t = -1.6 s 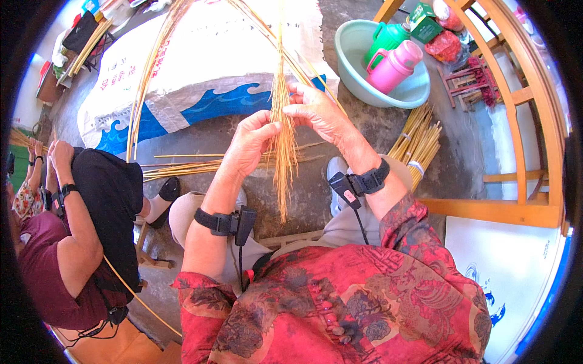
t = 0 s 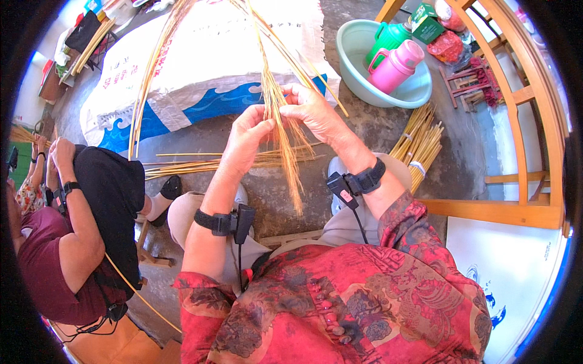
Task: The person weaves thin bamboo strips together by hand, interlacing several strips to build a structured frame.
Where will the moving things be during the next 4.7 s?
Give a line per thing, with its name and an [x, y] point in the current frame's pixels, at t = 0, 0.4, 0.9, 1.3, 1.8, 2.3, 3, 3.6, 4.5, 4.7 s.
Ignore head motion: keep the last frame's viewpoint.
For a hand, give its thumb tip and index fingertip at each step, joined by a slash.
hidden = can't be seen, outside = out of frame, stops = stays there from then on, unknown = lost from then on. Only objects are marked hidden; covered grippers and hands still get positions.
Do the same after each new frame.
left hand: [274, 119]/[277, 111] [274, 120]/[270, 118] [270, 121]/[270, 122] [272, 125]/[267, 124] [271, 124]/[268, 119] [271, 122]/[269, 118] [270, 120]/[269, 122] [268, 126]/[265, 125] [265, 122]/[266, 121] [263, 121]/[263, 120]
right hand: [278, 109]/[273, 97] [276, 107]/[275, 91] [273, 115]/[272, 99] [273, 118]/[272, 105] [272, 115]/[272, 105] [275, 113]/[272, 105] [272, 118]/[269, 109] [270, 120]/[267, 112] [271, 111]/[267, 104] [272, 109]/[266, 103]

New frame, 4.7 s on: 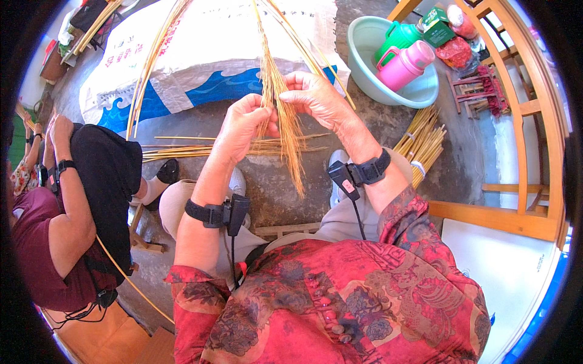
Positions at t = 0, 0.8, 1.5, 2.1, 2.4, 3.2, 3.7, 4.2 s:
golden straw stalk with a tuft of thin strands: [275, 90] [275, 90] [275, 90] [277, 92] [273, 94] [260, 122] [259, 113] [250, 108]
left hand: [272, 106]/[271, 106] [276, 109]/[277, 107] [276, 110]/[281, 104] [280, 111]/[281, 104] [274, 110]/[274, 106] [262, 137]/[263, 134] [259, 134]/[264, 132] [258, 127]/[258, 130]
right hand: [282, 95]/[275, 88] [281, 95]/[276, 89] [284, 93]/[278, 89] [282, 102]/[275, 91] [278, 109]/[272, 99] [265, 136]/[258, 126] [262, 122]/[256, 117] [256, 115]/[248, 108]

